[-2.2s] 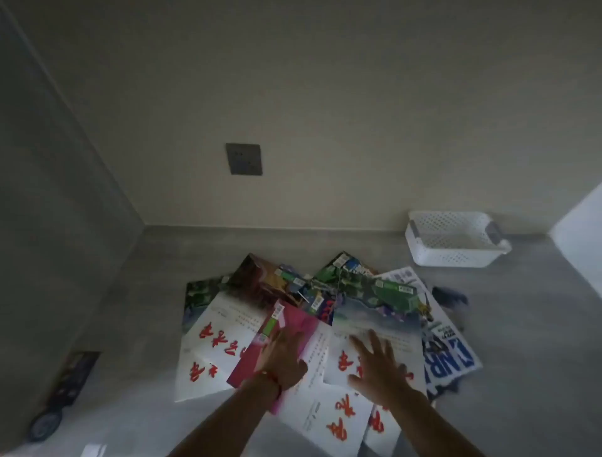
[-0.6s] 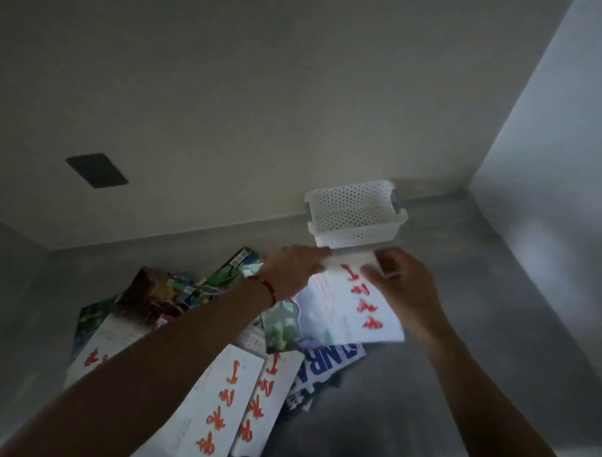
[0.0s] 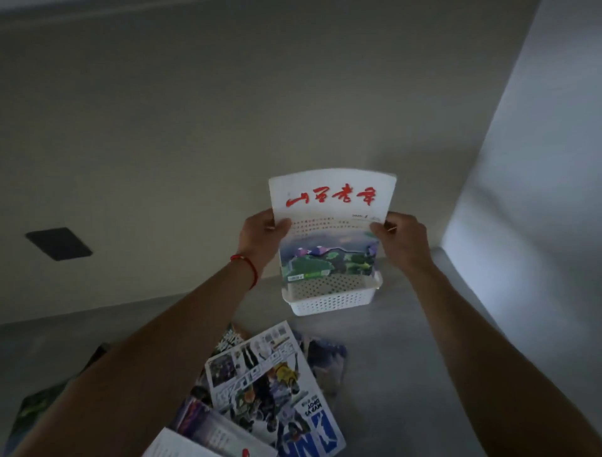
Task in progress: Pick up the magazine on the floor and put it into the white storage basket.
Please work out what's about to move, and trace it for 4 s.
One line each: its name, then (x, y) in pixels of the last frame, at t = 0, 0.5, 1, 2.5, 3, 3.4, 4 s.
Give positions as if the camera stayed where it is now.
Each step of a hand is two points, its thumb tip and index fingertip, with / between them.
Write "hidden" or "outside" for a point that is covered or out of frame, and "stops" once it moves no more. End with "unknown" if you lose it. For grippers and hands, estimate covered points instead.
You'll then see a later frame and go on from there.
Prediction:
white magazine with green landscape cover: (331, 226) (321, 228) (323, 234) (310, 233) stops
white magazine with purple wind turbine cover: (221, 434) (221, 434) hidden (196, 445) (233, 333) (294, 279) (323, 225)
left hand: (286, 221)/(287, 214) (280, 228)/(279, 223) (288, 228)/(286, 230) (205, 422)/(206, 374) (212, 312)/(211, 311) (247, 279)/(252, 283) (284, 241)/(287, 247)
right hand: (376, 224)/(375, 223) (363, 217)/(361, 222) (365, 233)/(359, 227) (240, 417)/(246, 407) (332, 329)/(353, 316) (348, 277)/(347, 275) (365, 218)/(367, 229)

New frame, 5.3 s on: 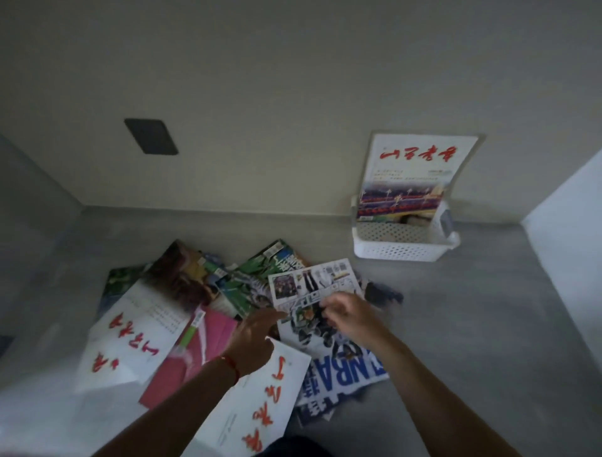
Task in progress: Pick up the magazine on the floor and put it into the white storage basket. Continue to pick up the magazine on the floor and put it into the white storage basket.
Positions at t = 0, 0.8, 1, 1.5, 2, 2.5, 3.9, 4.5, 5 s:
white and pink magazine: (235, 386) (298, 301) (322, 286) (409, 175) (409, 183) (411, 178) (417, 173) stops
white NBA magazine with blue title: (325, 330) (325, 330) (325, 330) (325, 330) (325, 330) (325, 330) (338, 322) (407, 247) (438, 156)
left hand: (262, 337)/(280, 313) (268, 269)/(269, 260) (286, 259)/(291, 255) (356, 173)/(360, 168) (370, 182)/(370, 180) (364, 200)/(358, 185) (350, 300)/(374, 262) (366, 220)/(367, 216) (383, 157)/(386, 152)
right hand: (327, 306)/(323, 308) (344, 322)/(347, 318) (363, 304)/(359, 306) (468, 185)/(466, 191) (460, 188)/(455, 191) (441, 198)/(445, 182) (378, 309)/(373, 299) (459, 270)/(461, 261) (493, 156)/(492, 154)

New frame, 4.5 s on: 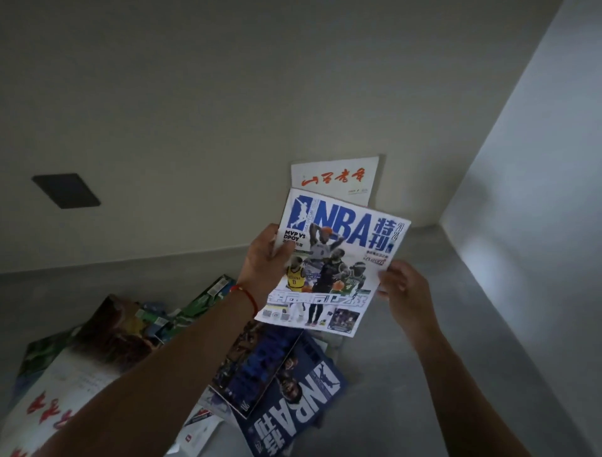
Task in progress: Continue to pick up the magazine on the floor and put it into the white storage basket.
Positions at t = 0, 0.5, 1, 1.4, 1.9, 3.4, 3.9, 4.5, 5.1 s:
white NBA magazine with blue title: (331, 262) (343, 179) (335, 193) (334, 205) (334, 199) stops
dark NBA magazine with green court cover: (243, 349) (243, 349) (243, 349) (243, 349) (243, 349) (295, 300) (340, 202) (337, 191) (341, 200)
left hand: (290, 243)/(291, 239) (299, 184)/(302, 178) (295, 194)/(294, 196) (295, 204)/(295, 204) (277, 271)/(288, 257) (278, 263)/(287, 258) (293, 202)/(296, 189) (295, 199)/(299, 192) (305, 199)/(301, 202)
right hand: (380, 275)/(381, 266) (390, 171)/(389, 170) (373, 182)/(372, 183) (375, 199)/(372, 200) (343, 261)/(338, 260) (385, 268)/(397, 259) (395, 197)/(392, 195) (378, 188)/(376, 185) (369, 201)/(369, 195)

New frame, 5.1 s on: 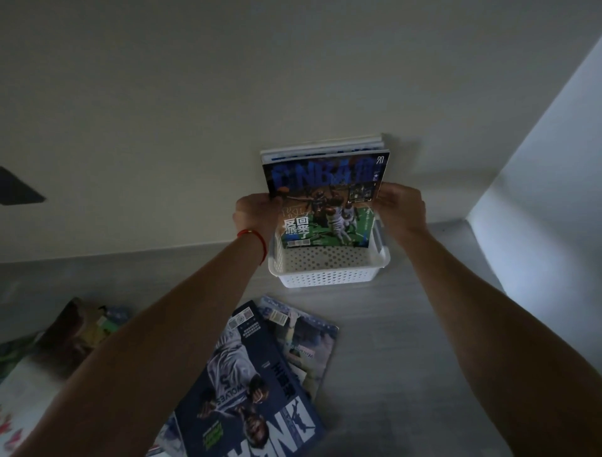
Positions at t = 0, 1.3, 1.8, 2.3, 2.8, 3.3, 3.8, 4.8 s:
dark NBA magazine with green court cover: (325, 200) (290, 210) (290, 210) (290, 210) (290, 210) (290, 210) hidden hidden
navy NBA magazine with Wolves player: (243, 388) (207, 419) (210, 360) (251, 312) (319, 202) (321, 208) (316, 197) (316, 197)
white NBA magazine with large red 3: (167, 438) (167, 438) (167, 438) (167, 438) (167, 438) (167, 438) (167, 438) (181, 423)
left hand: (283, 196)/(280, 199) (244, 389)/(263, 359) (188, 298)/(193, 301) (185, 277)/(182, 276) (252, 199)/(255, 197) (270, 208)/(271, 206) (261, 242)/(259, 221) (164, 407)/(171, 360)
right hand: (368, 199)/(369, 189) (262, 404)/(266, 390) (324, 353)/(320, 348) (326, 309)/(331, 307) (382, 199)/(387, 196) (372, 205)/(377, 206) (365, 241)/(368, 213) (242, 390)/(247, 383)

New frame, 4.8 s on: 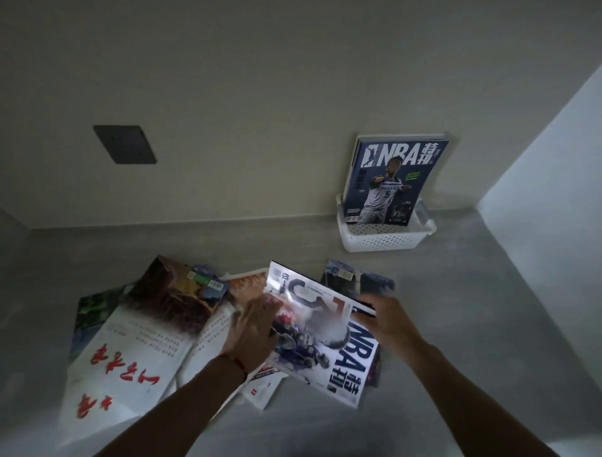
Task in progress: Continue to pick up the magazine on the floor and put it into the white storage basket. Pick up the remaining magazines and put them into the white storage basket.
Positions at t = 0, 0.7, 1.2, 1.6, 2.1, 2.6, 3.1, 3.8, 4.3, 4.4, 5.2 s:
white NBA magazine with large red 3: (315, 333) (398, 220) (406, 167) (390, 184) stops
white magazine with brown landscape cover: (155, 325) (155, 325) (155, 325) (155, 325) (155, 325) (155, 325) (155, 325) (243, 332) (257, 341) (263, 334) (411, 181)
left hand: (281, 332)/(282, 296) (362, 206)/(368, 207) (367, 169)/(367, 167) (355, 181)/(353, 182) (355, 189)/(348, 183) (297, 302)/(303, 285) (197, 348)/(179, 320) (214, 355)/(218, 340) (219, 342)/(221, 325) (226, 330)/(229, 311) (368, 188)/(371, 176)
right hand: (350, 314)/(351, 310) (438, 246)/(437, 231) (452, 169)/(456, 166) (430, 182)/(431, 179) (422, 186)/(420, 184) (365, 274)/(357, 264) (251, 343)/(250, 333) (283, 342)/(296, 317) (299, 338)/(310, 329) (300, 339)/(309, 334) (437, 209)/(435, 191)

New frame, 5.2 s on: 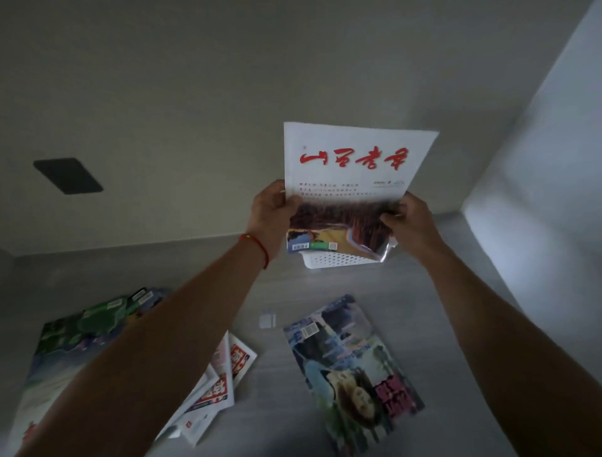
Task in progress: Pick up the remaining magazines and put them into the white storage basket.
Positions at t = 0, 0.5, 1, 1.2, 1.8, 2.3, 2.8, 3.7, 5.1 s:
white magazine with green landscape cover: (66, 363) (66, 363) (66, 363) (66, 363) (66, 363) (66, 363) (66, 363) (198, 369) (352, 182)
left hand: (297, 205)/(299, 192) (309, 202)/(310, 191) (309, 210)/(301, 207) (313, 208)/(306, 204) (310, 204)/(305, 206) (305, 215)/(301, 209) (187, 351)/(189, 333) (120, 408)/(146, 381) (301, 192)/(303, 181)
right hand: (385, 222)/(384, 201) (382, 198)/(387, 188) (363, 206)/(379, 196) (381, 217)/(390, 201) (384, 207)/(388, 198) (381, 231)/(376, 222) (271, 303)/(265, 305) (202, 360)/(204, 325) (399, 189)/(401, 186)

